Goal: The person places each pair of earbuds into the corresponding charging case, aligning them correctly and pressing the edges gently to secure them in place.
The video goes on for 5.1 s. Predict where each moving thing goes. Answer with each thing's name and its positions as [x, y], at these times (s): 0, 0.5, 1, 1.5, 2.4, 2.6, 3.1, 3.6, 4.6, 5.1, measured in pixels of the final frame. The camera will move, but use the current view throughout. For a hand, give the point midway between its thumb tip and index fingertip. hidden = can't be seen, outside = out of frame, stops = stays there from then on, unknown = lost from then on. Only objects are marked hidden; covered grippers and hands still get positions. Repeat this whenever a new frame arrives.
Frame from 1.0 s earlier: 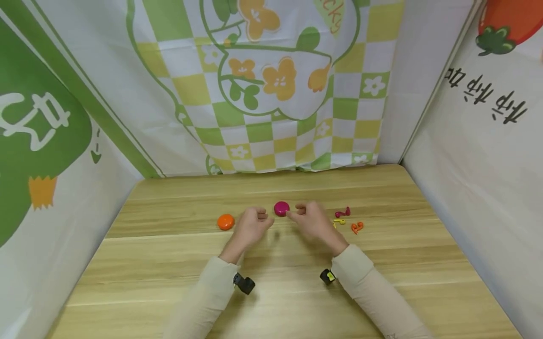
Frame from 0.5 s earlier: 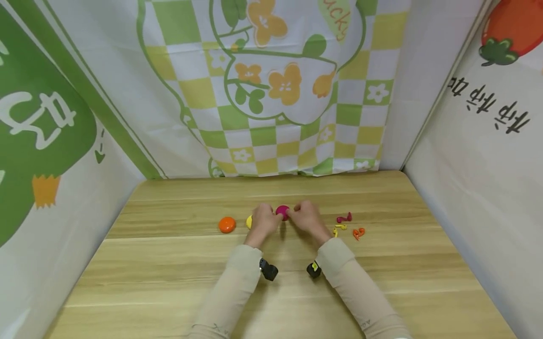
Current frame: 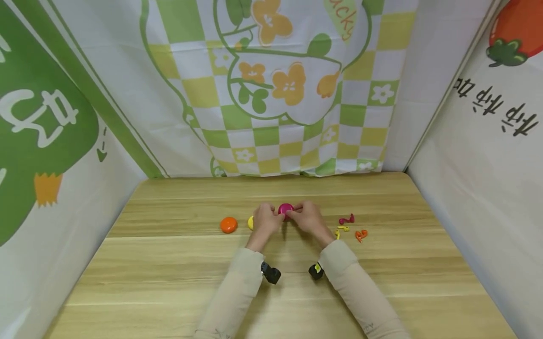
magenta charging case: [286, 210] [285, 210] [283, 220] [291, 226] [296, 227] stops
left hand: [274, 215] [275, 212] [275, 220] [280, 226] [284, 228] stops
right hand: [281, 212] [281, 210] [280, 221] [285, 222] [291, 218] [292, 218] [307, 208] [331, 208] [345, 216] [343, 218]

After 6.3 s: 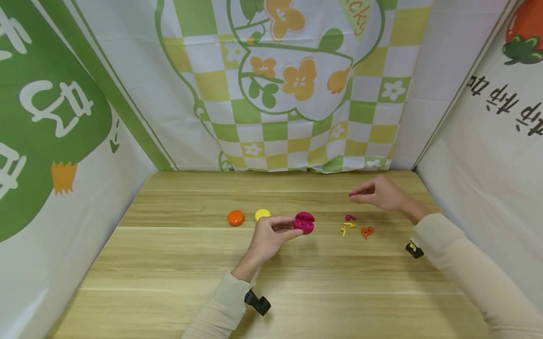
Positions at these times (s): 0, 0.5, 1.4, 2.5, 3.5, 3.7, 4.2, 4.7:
magenta earbud: [351, 195] [345, 195] [313, 208] [304, 217] hidden hidden hidden hidden
right hand: [342, 197] [336, 195] [304, 209] [297, 215] [318, 205] [330, 207] [343, 209] [341, 216]

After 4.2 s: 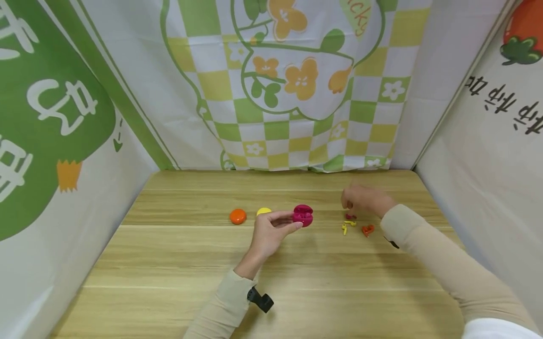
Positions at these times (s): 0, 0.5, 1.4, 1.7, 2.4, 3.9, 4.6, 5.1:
magenta earbud: [350, 217] [350, 214] [349, 208] [348, 205] [337, 199] [299, 211] stops
right hand: [344, 207] [342, 214] [339, 208] [331, 202] [324, 196] [291, 209] [290, 212] [293, 214]

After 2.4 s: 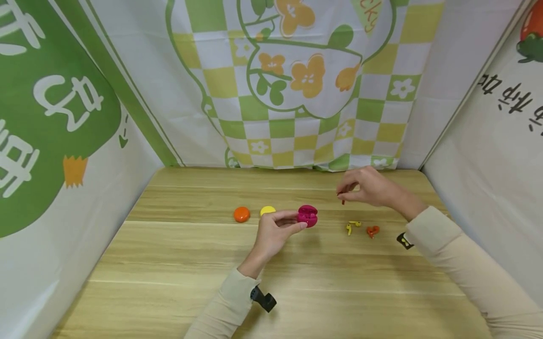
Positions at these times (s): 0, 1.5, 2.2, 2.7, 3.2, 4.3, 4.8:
magenta earbud: [343, 200] [303, 211] [303, 213] [303, 215] hidden hidden hidden
left hand: [296, 218] [297, 218] [297, 218] [297, 217] [298, 218] [296, 216] [293, 206]
right hand: [329, 196] [295, 209] [294, 212] [297, 213] [303, 202] [301, 208] [299, 202]

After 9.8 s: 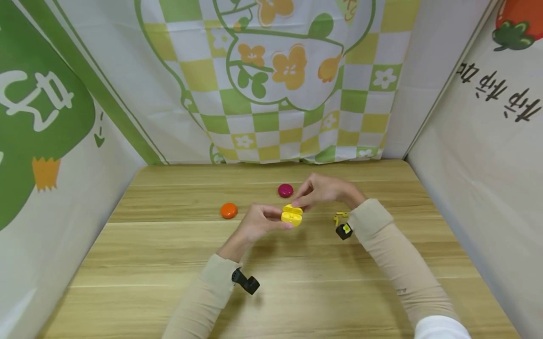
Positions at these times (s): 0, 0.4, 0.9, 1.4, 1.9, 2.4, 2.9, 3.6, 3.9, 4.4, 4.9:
yellow charging case: [292, 216] [299, 220] [298, 223] [299, 225] [297, 226] [298, 225] [298, 225] [298, 221] stops
yellow earbud: [343, 214] [343, 214] [343, 214] [343, 214] [343, 214] [342, 215] [342, 214] [333, 194] [330, 191] [319, 196] [311, 204]
left hand: [283, 219] [291, 223] [290, 225] [290, 228] [289, 229] [290, 229] [289, 228] [290, 224] stops
right hand: [285, 205] [294, 209] [308, 207] [329, 205] [337, 210] [337, 214] [339, 214] [329, 194] [323, 192] [311, 196] [304, 204]

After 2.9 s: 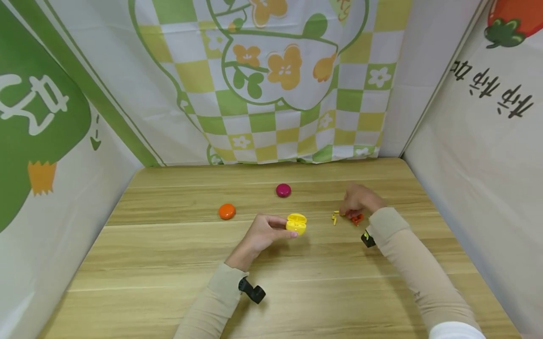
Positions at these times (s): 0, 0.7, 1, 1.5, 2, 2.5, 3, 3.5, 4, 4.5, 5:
yellow earbud: [339, 213] [331, 193] [327, 190] [316, 195] [308, 203] [304, 214] [303, 218] [302, 220] [305, 221] [303, 221] [301, 224]
right hand: [336, 212] [326, 193] [320, 191] [308, 196] [301, 203] [297, 212] [296, 217] [298, 219] [303, 219] [314, 206] [322, 208]

